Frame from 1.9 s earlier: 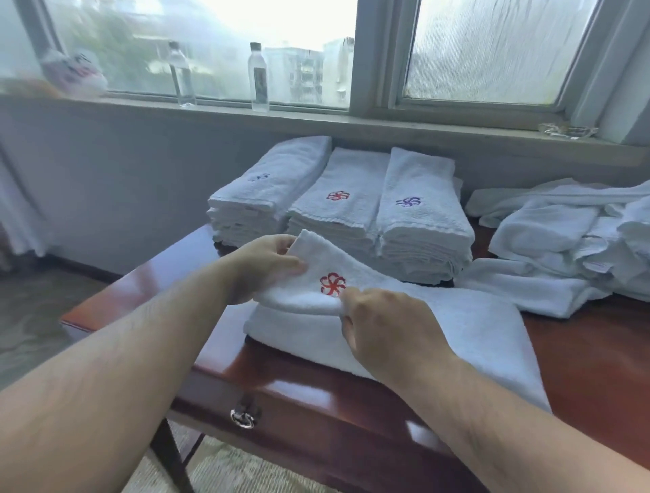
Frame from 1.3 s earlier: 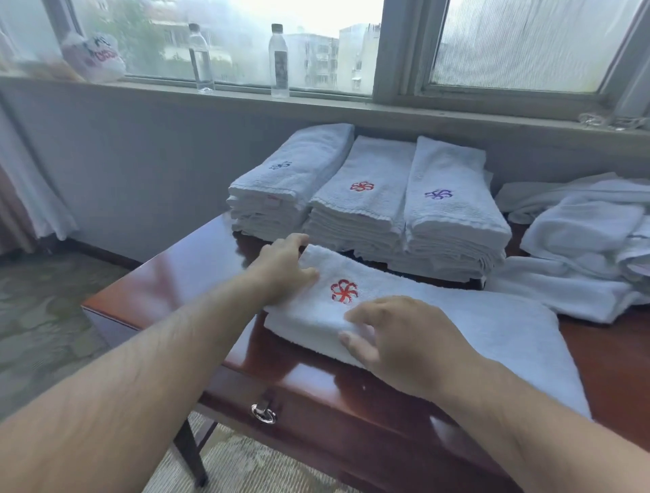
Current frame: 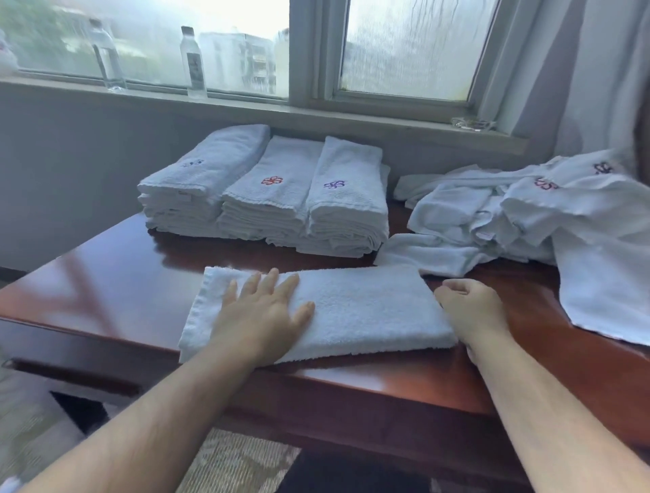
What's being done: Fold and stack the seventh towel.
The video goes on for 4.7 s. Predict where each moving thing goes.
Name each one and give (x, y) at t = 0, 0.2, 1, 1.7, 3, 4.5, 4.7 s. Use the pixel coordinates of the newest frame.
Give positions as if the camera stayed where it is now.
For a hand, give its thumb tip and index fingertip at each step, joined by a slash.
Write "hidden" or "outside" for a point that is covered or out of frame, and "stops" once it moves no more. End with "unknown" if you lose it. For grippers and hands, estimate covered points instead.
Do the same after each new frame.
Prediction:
folded white towel with red flower logo: (325, 312) (325, 312) (322, 319) (309, 269) (213, 155) (220, 162) (225, 150)
left hand: (308, 300)/(293, 268) (310, 303)/(296, 271) (311, 311)/(294, 277) (280, 288)/(268, 268) (193, 128)/(199, 139) (230, 164)/(204, 143) (225, 156)/(198, 139)
right hand: (435, 294)/(431, 292) (450, 297)/(448, 301) (361, 302)/(365, 293) (341, 248)/(345, 228) (242, 113)/(244, 107) (238, 134)/(248, 129) (247, 136)/(259, 131)

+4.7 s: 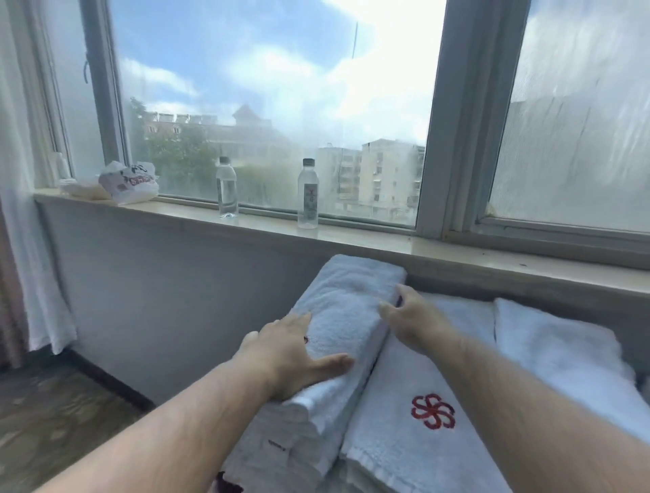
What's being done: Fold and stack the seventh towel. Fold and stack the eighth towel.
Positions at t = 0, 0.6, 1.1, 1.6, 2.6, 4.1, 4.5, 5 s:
left hand: (354, 357)/(310, 306) outside outside unknown
right hand: (377, 300)/(391, 285) outside outside unknown

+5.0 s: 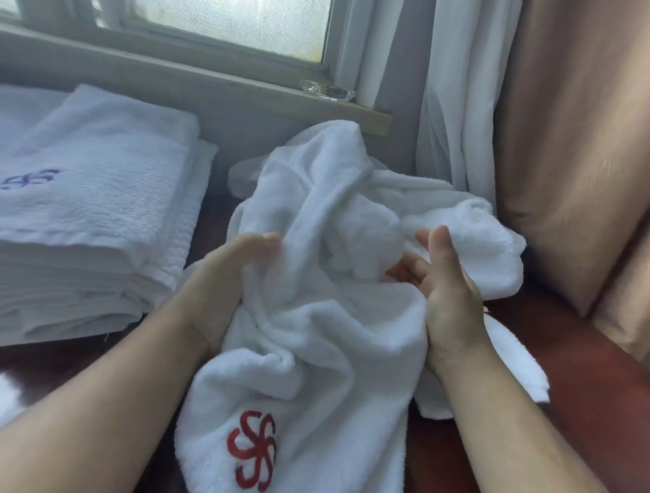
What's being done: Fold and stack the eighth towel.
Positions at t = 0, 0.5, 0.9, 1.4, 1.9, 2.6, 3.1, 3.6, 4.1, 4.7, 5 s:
white towel with red flower logo: (315, 325) (316, 320) (282, 311) (286, 381) (272, 407) (241, 441) (218, 470) outside outside outside outside
crumpled white towel with red flower logo: (447, 234) (433, 220) (442, 199) (437, 222) stops
left hand: (287, 259)/(310, 257) (271, 262)/(290, 246) (288, 260)/(295, 244) (290, 435)/(329, 385) outside/(166, 429) outside outside/(70, 452) outside outside outside outside
right hand: (435, 227)/(408, 226) (386, 210)/(368, 219) (439, 169)/(474, 166) (294, 235)/(293, 285) (358, 314)/(344, 326) (359, 448)/(466, 365) (167, 475)/(198, 440) (246, 405)/(232, 431) (126, 454)/(145, 458) (77, 452)/outside outside/(90, 449)

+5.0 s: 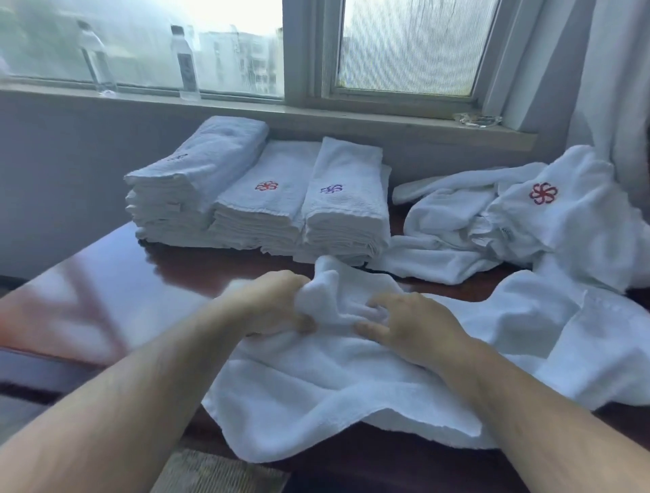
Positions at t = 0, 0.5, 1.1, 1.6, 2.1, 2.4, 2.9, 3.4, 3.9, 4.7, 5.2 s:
white towel with red flower logo: (406, 351) (389, 346) (378, 350) (375, 352) (371, 355) (367, 358) (366, 365) (362, 355) (367, 364) (388, 365) (402, 354)
left hand: (320, 327)/(314, 314) (321, 305)/(283, 281) (308, 298)/(301, 283) (274, 309)/(266, 266) (255, 286)/(263, 247) (306, 306)/(288, 282) (336, 346)/(338, 311) (447, 333)/(430, 311) (452, 330)/(431, 296) (440, 296)/(429, 279) (443, 290)/(439, 286)
right hand: (355, 321)/(367, 305) (358, 313)/(375, 290) (338, 318)/(346, 289) (345, 302)/(353, 292) (341, 309)/(348, 287) (337, 316)/(354, 288) (381, 301)/(383, 300) (574, 375)/(582, 385) (519, 332)/(556, 329) (522, 295)/(526, 325) (531, 261)/(544, 265)

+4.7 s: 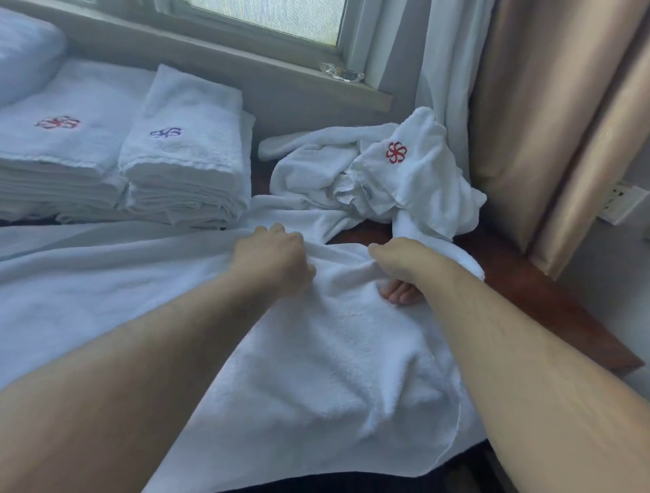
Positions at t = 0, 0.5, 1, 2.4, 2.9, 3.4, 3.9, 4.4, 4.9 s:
white towel with red flower logo: (254, 341) (272, 328) (281, 334) (285, 332) (288, 335) (288, 328) (270, 352) (269, 366) (263, 363)
left hand: (305, 258)/(295, 241) (309, 252)/(305, 248) (308, 257)/(312, 245) (313, 259)/(312, 245) (320, 260)/(325, 248) (317, 255)/(310, 243) (335, 291)/(338, 285) (347, 338)/(339, 330) (307, 311)/(313, 284)
right hand: (378, 249)/(382, 276) (384, 216)/(395, 220) (410, 233)/(430, 220) (429, 218)/(433, 236) (446, 225)/(439, 233) (480, 241)/(466, 237) (508, 293)/(488, 280) (487, 295)/(497, 278) (390, 279)/(408, 267)

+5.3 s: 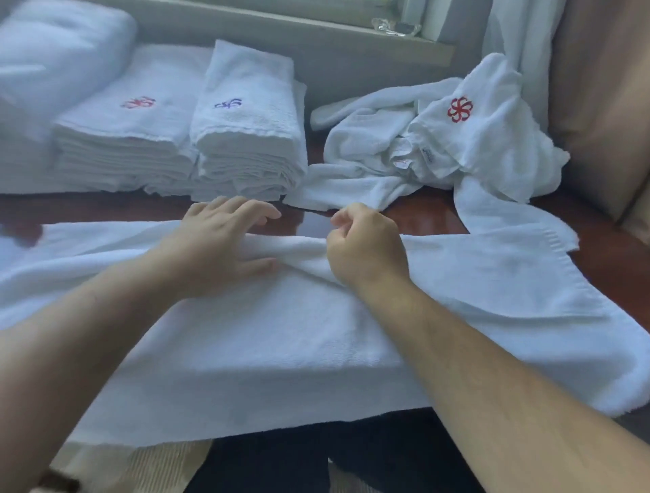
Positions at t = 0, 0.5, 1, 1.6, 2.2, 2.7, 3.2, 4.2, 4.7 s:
white towel with red flower logo: (295, 320) (307, 315) (309, 289) (296, 298) (286, 303) (273, 306) (271, 302) (292, 292) (306, 308)
left hand: (284, 260)/(278, 217) (138, 243)/(126, 220) (163, 213)/(120, 195) (79, 265)/(46, 257) outside/(68, 268) (13, 238)/(42, 213) (54, 241)/outside (107, 241)/(104, 215) (389, 280)/(393, 244)
right hand: (342, 229)/(334, 218) (217, 259)/(249, 229) (251, 219)/(260, 192) (243, 243)/(243, 219) (176, 290)/(212, 281) (181, 266)/(183, 261) (139, 319)/(151, 287) (236, 291)/(220, 275) (486, 290)/(467, 245)

